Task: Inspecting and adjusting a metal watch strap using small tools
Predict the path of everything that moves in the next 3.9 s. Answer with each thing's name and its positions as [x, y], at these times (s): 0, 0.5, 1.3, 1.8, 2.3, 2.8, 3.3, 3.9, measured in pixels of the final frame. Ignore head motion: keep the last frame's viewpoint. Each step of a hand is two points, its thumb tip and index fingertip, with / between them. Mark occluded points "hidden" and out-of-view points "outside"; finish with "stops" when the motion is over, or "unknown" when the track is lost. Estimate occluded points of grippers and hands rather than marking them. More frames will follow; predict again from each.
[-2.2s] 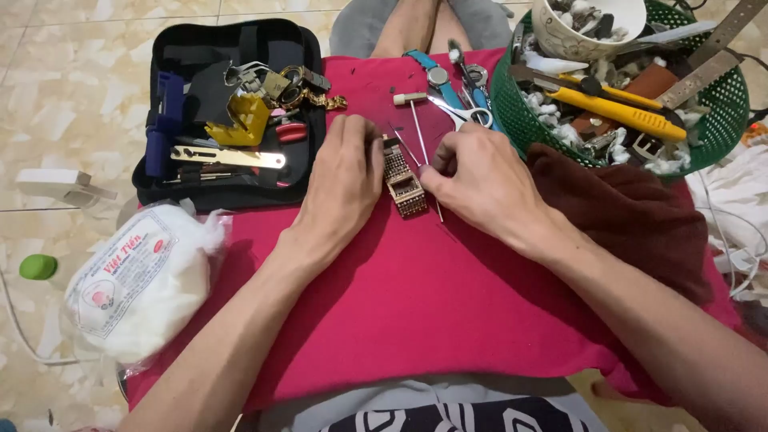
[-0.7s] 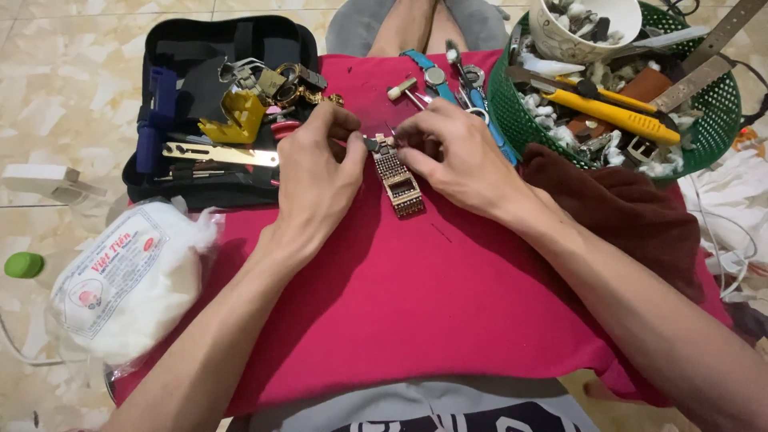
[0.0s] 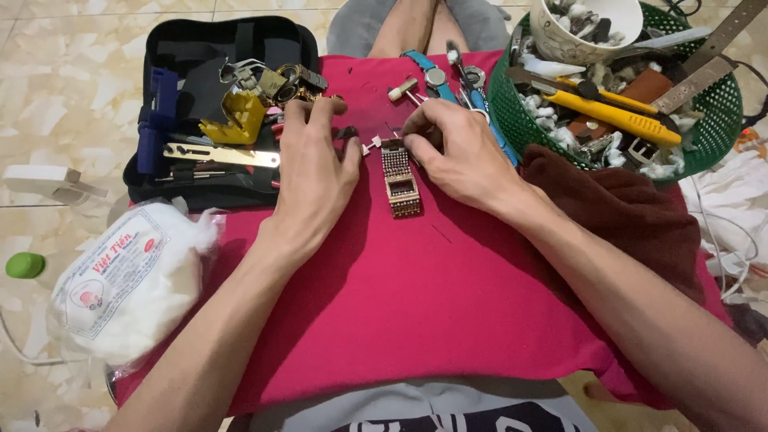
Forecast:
rose-gold metal watch strap: [401, 184] [401, 185] [373, 137] [381, 154] [398, 165] [384, 159] [374, 150] [380, 154]
left hand: [351, 140]/[343, 111] [385, 153]/[390, 139] [304, 114]/[315, 102] [367, 140]/[342, 146] [389, 183]/[412, 156] [392, 171]/[393, 147] [387, 158]/[386, 143] [393, 159]/[394, 145]
right hand: [413, 142]/[407, 136] [417, 125]/[411, 118] [432, 128]/[426, 122] [420, 128]/[416, 125] [427, 133]/[424, 122] [431, 140]/[420, 126] [420, 150]/[416, 134] [412, 157]/[414, 133]

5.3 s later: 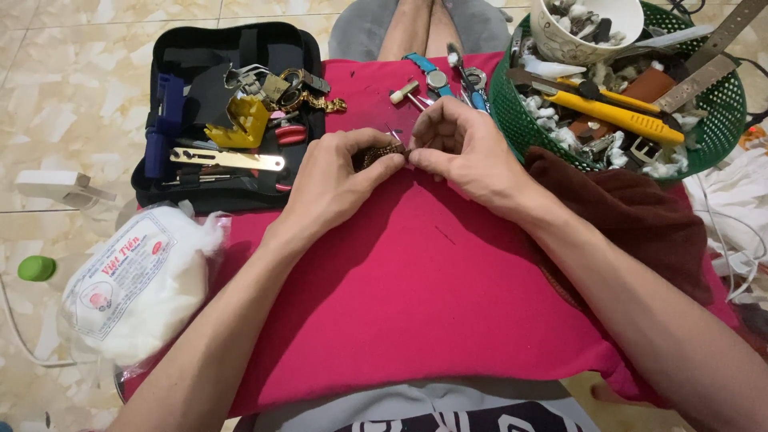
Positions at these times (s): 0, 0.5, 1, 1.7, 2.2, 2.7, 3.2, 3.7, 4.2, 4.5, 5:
thin strap pin: [444, 235] [444, 235] [444, 235] [444, 235] [444, 235] [423, 228] [400, 159] hidden hidden hidden hidden
right hand: [414, 158]/[413, 136] [419, 156]/[416, 145] [431, 141]/[423, 132] [449, 239]/[436, 228] [435, 227]/[436, 225] [434, 216]/[428, 219] [417, 167]/[404, 154] [407, 139]/[412, 119] [405, 143]/[409, 127] stops

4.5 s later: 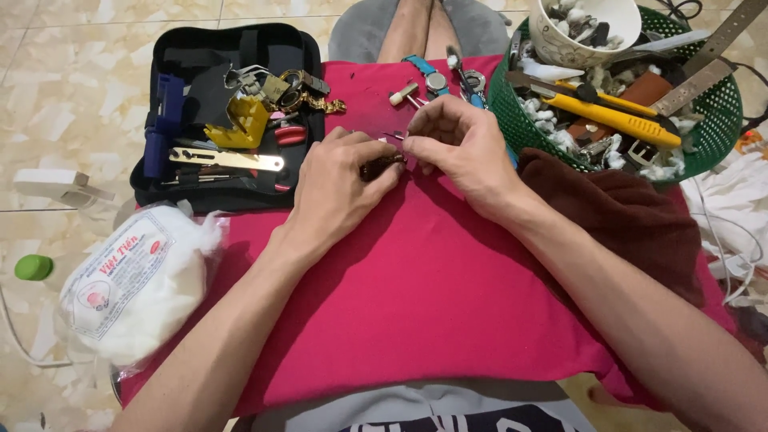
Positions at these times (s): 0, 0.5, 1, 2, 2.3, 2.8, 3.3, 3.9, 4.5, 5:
small watchmaker's hammer: [415, 103] [415, 103] [415, 103] [415, 103] [415, 103] [415, 103] [415, 103] [415, 103] [407, 108] [419, 140]
right hand: [406, 146]/[411, 131] [411, 145]/[413, 131] [408, 148]/[408, 131] [418, 157]/[400, 138] [418, 160]/[413, 132] [416, 160]/[410, 150] [405, 154]/[405, 150] [451, 124]/[452, 116] [441, 126]/[447, 131] [456, 146]/[464, 158]

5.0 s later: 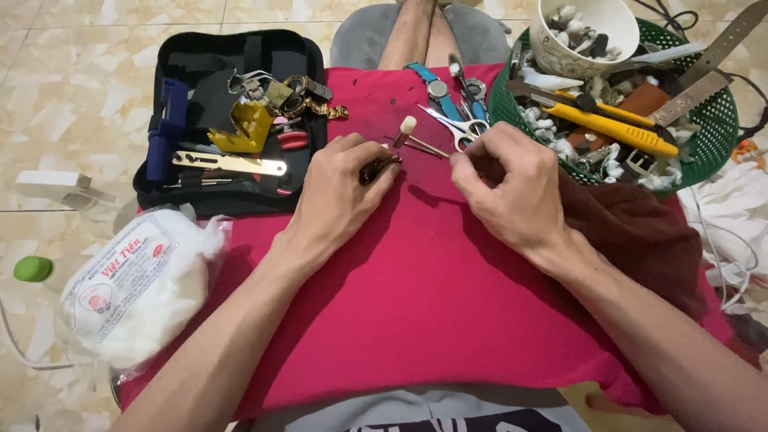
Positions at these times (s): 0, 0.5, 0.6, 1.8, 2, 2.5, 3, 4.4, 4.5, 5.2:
rose-gold metal watch strap: [378, 167] [379, 168] [378, 168] [362, 147] [368, 142] [351, 136] [355, 131] [376, 154] [376, 154] [385, 174]
small watchmaker's hammer: [424, 145] [422, 151] [426, 147] [427, 115] stops
small rose-gold clasp piece: hidden hidden hidden hidden hidden [375, 153] hidden [400, 143] [400, 143] [408, 168]
left hand: [395, 163]/[392, 161] [396, 166]/[392, 161] [395, 166]/[392, 161] [377, 141]/[386, 139] [370, 133]/[384, 136] [337, 122]/[351, 124] [353, 126]/[364, 126] [396, 157]/[400, 145] [396, 156]/[400, 145] [401, 170]/[404, 167]
right hand: [459, 151]/[466, 163] [456, 157]/[465, 165] [460, 152]/[468, 163] [458, 130]/[465, 131] [462, 137]/[458, 129] [388, 158]/[386, 149] [399, 168]/[396, 159] [409, 154]/[399, 134] [410, 155]/[399, 135] [426, 150]/[410, 146]

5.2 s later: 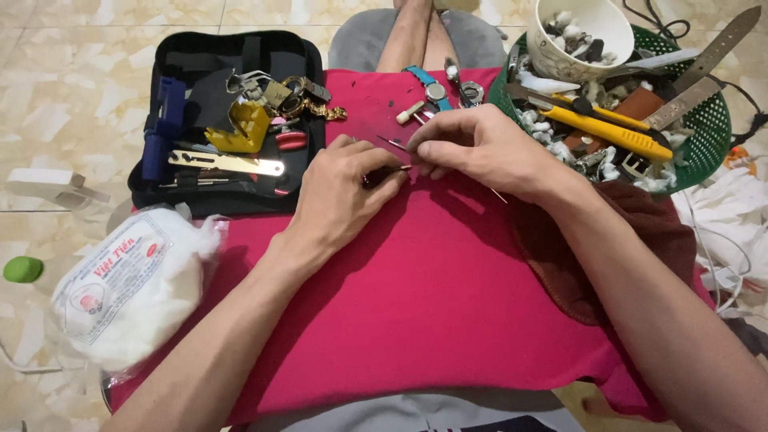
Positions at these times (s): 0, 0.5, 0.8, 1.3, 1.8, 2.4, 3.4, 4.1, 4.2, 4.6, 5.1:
right hand: [424, 151]/[408, 147] [430, 160]/[420, 151] [467, 190]/[458, 175] [452, 202]/[438, 194] [448, 201]/[430, 194] [446, 208]/[436, 207] [426, 153]/[409, 140] [409, 160]/[406, 142] [408, 161]/[407, 142] [414, 163]/[395, 153] [444, 146]/[444, 132]

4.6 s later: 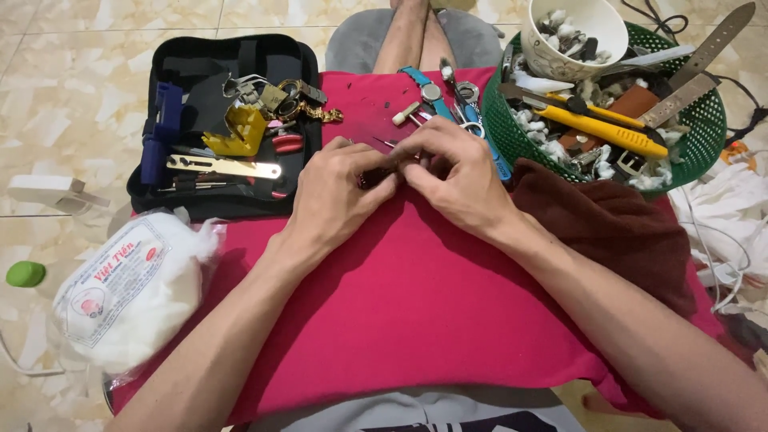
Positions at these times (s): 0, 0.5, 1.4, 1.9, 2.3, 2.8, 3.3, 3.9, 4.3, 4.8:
rose-gold metal watch strap: [378, 173] [379, 170] [374, 165] [377, 162] [376, 161] [376, 160] [374, 153] [378, 158] [379, 161] [374, 164]
small watchmaker's hammer: [416, 120] [425, 129] [418, 142] [412, 149] [414, 145] [414, 143] [409, 139] [401, 138] [399, 138] [409, 146]
left hand: [398, 173]/[395, 167] [397, 166]/[396, 164] [390, 165]/[390, 157] [386, 166]/[383, 158] [387, 163]/[385, 156] [388, 158]/[385, 154] [395, 156]/[391, 152] [384, 154]/[392, 150] [388, 167]/[392, 157] [387, 168]/[384, 162]
right hand: [410, 164]/[391, 155] [440, 147]/[439, 133] [441, 145]/[441, 159] [439, 146]/[434, 161] [440, 143]/[435, 159] [440, 143]/[432, 154] [425, 161]/[418, 154] [412, 162]/[406, 160] [413, 165]/[404, 150] [438, 149]/[427, 148]

